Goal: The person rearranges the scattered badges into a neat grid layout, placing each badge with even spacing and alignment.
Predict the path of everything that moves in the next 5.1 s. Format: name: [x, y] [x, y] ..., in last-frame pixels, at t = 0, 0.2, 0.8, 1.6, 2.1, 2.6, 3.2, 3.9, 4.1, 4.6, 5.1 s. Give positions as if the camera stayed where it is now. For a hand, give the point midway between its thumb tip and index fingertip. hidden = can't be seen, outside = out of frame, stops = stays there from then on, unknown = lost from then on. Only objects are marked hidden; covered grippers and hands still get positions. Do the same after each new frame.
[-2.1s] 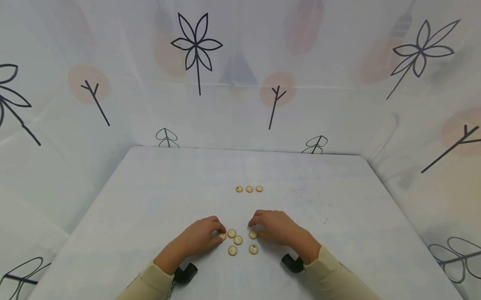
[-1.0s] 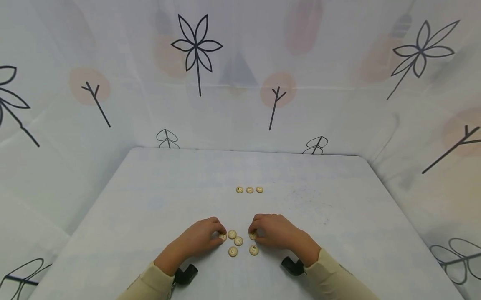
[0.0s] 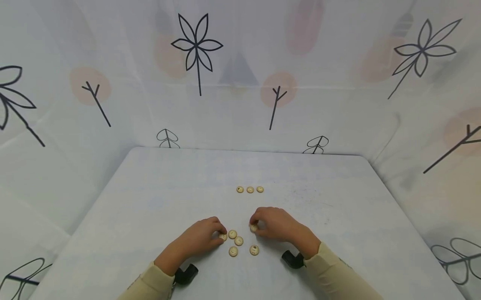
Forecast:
round cream badge: [253, 227] [254, 225] [255, 217] [254, 207] [250, 202] [247, 199] [244, 198] [240, 197] stops
right hand: [260, 230] [260, 227] [262, 219] [261, 209] [256, 205] [252, 202] [249, 199] stops

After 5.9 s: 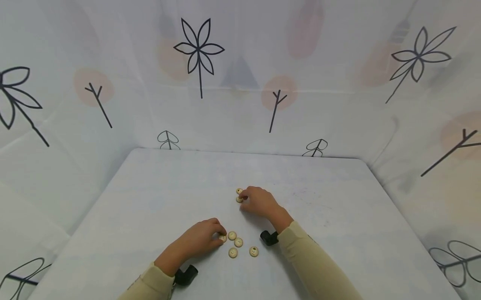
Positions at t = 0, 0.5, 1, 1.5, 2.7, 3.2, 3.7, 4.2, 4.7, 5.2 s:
round cream badge: [232, 236] [232, 236] [232, 236] [232, 236] [232, 236] [231, 236] [232, 235] [232, 231] [233, 227] [236, 220]
right hand: [247, 204] [245, 208] [243, 214] [241, 219] [236, 234] [237, 238] [238, 238] [237, 232] [238, 227] [241, 222]

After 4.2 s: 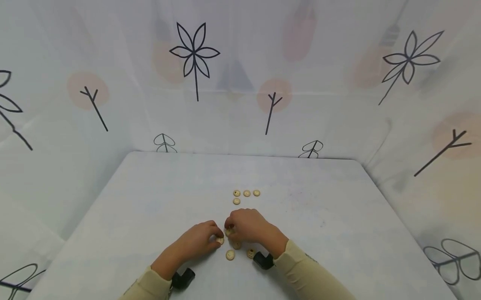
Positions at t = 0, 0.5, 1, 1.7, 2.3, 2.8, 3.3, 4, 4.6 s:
round cream badge: [229, 232] [230, 228] [233, 222] [237, 214] [242, 209] [245, 205] stops
right hand: [234, 234] [235, 229] [238, 223] [242, 216] [246, 209] [250, 205] stops

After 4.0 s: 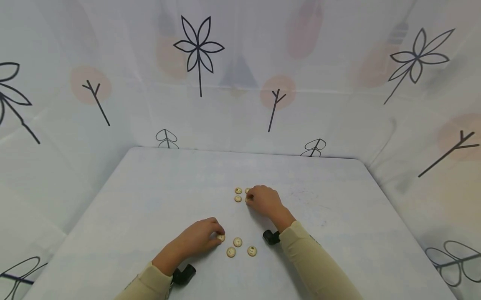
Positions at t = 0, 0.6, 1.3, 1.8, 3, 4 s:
right hand: [254, 201] [254, 201] [253, 205] [252, 211] [247, 232] [245, 248]

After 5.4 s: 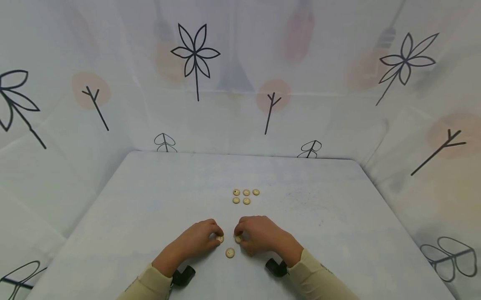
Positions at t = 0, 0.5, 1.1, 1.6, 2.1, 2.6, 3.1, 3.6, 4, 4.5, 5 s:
round cream badge: [238, 238] [241, 233] [244, 226] [245, 220] [247, 215] [251, 210] [253, 206] [255, 203] stops
right hand: [244, 242] [247, 236] [250, 229] [252, 223] [253, 218] [256, 212] [259, 208] [261, 205] stops

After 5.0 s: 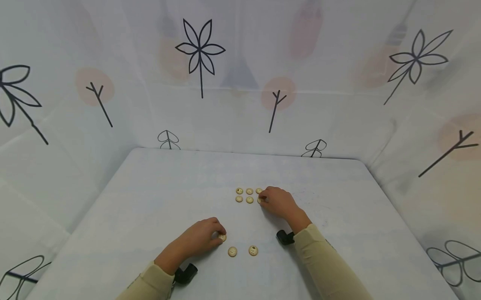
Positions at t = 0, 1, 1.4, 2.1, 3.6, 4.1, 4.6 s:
right hand: [266, 202] [267, 205] [267, 207] [264, 213] [259, 228] [258, 238] [258, 249]

